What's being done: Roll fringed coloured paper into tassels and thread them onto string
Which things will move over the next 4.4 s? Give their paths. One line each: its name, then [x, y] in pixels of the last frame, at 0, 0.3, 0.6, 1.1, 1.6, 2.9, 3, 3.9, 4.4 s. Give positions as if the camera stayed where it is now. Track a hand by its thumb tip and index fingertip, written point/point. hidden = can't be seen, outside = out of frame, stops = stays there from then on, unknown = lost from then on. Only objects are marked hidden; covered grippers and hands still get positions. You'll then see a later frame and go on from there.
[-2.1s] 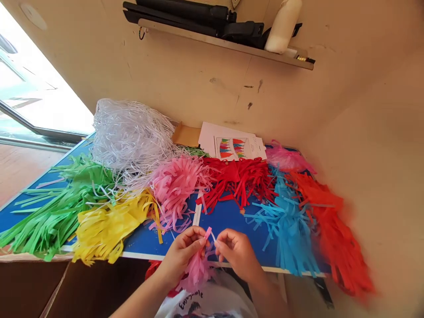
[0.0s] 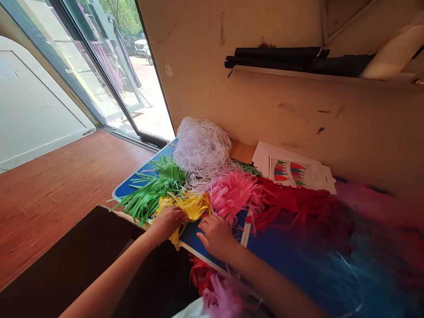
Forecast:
yellow fringed paper tassel: [185, 208] [185, 208] [186, 208] [183, 206] [184, 188] [277, 249] [281, 248] [275, 255] [271, 250]
left hand: [186, 216]/[187, 219] [185, 218]/[187, 222] [186, 216]/[180, 219] [186, 215]/[193, 213] [174, 159]/[173, 158] [283, 267]/[294, 270] [271, 257]/[281, 257] [269, 268]/[270, 271] [264, 238]/[257, 238]
right hand: [197, 234]/[199, 230] [199, 233]/[200, 229] [195, 236]/[194, 228] [185, 240]/[189, 221] [182, 242]/[189, 222] [293, 265]/[280, 247] [304, 266]/[287, 249] [288, 271]/[281, 272] [285, 249]/[283, 253]

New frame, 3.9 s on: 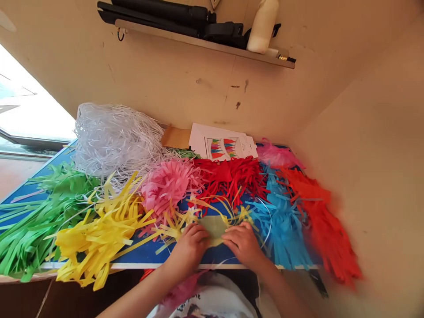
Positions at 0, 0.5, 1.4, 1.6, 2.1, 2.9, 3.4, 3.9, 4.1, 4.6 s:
yellow fringed paper tassel: [215, 229] [214, 225] [216, 222] [217, 220] [215, 218] [217, 217] stops
left hand: [210, 243]/[213, 244] [206, 217]/[202, 220] [208, 230]/[208, 229] [209, 226]/[208, 222] [204, 216]/[201, 222] [210, 220]/[210, 221] [203, 215]/[203, 218] [204, 213]/[201, 218] [205, 215]/[207, 216] [210, 214]/[210, 216]
right hand: [225, 237]/[221, 240] [225, 218]/[224, 222] [222, 229]/[222, 229] [224, 222]/[224, 223] [226, 213]/[227, 219] [226, 215]/[226, 217] [226, 213]/[228, 216] [228, 213]/[229, 216] [228, 214]/[226, 215] [222, 213]/[222, 214]

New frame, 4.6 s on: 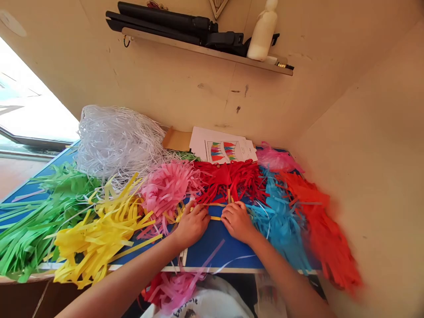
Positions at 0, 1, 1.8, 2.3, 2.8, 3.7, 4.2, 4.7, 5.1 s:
yellow fringed paper tassel: [215, 218] [212, 224] [216, 238] [216, 250] [198, 251] [203, 255] stops
left hand: [209, 218]/[209, 220] [202, 221]/[198, 223] [205, 234]/[215, 235] [208, 232]/[212, 233] [202, 225]/[204, 230] [208, 235]/[209, 240] [207, 243]/[211, 244] [212, 252]/[211, 248] [209, 243]/[214, 245]
right hand: [220, 218]/[221, 218] [224, 220]/[223, 223] [214, 231]/[212, 241] [213, 230]/[216, 235] [249, 198]/[245, 200] [211, 237]/[212, 239] [211, 243]/[211, 244] [212, 246]/[213, 249] [217, 243]/[214, 247]

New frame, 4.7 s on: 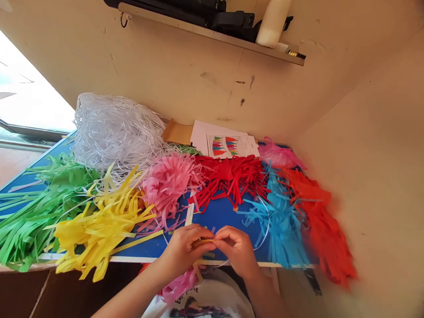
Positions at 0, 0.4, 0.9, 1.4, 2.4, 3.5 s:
white ribbon string: [264, 238] [264, 238] [264, 238] [262, 244] [247, 231] [209, 239]
yellow fringed paper tassel: [203, 247] [205, 247] [203, 253] [203, 262] [199, 259] [194, 275]
left hand: [214, 246]/[213, 242] [211, 237]/[217, 240] [212, 243]/[209, 250] [210, 239]/[213, 239] [208, 234]/[205, 231] [208, 243]/[205, 241]
right hand: [214, 240]/[215, 243] [219, 237]/[216, 241] [231, 227]/[228, 228] [273, 198]/[270, 198] [280, 201]/[285, 194] [209, 242]/[208, 252]

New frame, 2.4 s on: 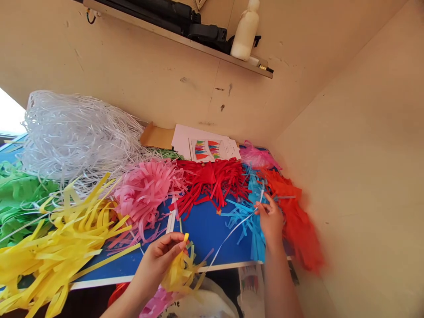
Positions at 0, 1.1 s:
white ribbon string: [230, 233] [194, 243]
yellow fringed paper tassel: [180, 269] [173, 288]
left hand: [189, 241]/[187, 239] [189, 251]/[187, 249]
right hand: [259, 201]/[264, 194] [191, 249]/[190, 261]

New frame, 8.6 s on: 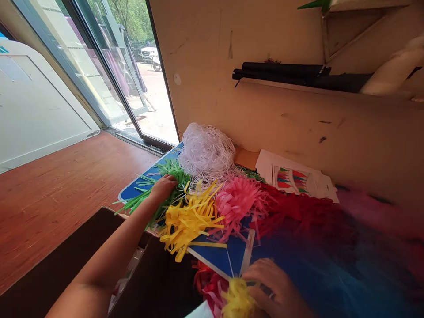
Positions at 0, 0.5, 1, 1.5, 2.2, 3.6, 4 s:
green fringed paper sheet: [162, 185] [164, 189] [164, 187] [162, 191] [140, 128] [292, 230] [280, 232]
left hand: [180, 186]/[178, 184] [165, 178]/[164, 178] [172, 186]/[174, 187] [167, 183]/[165, 184] [122, 107]/[124, 100] [291, 238]/[288, 238] [287, 240]/[287, 243]
right hand: [248, 286]/[244, 283] [241, 279]/[238, 279] [231, 287]/[227, 292] [231, 282]/[227, 282] [238, 273]/[233, 267] [318, 245]/[311, 242] [303, 245]/[302, 238]

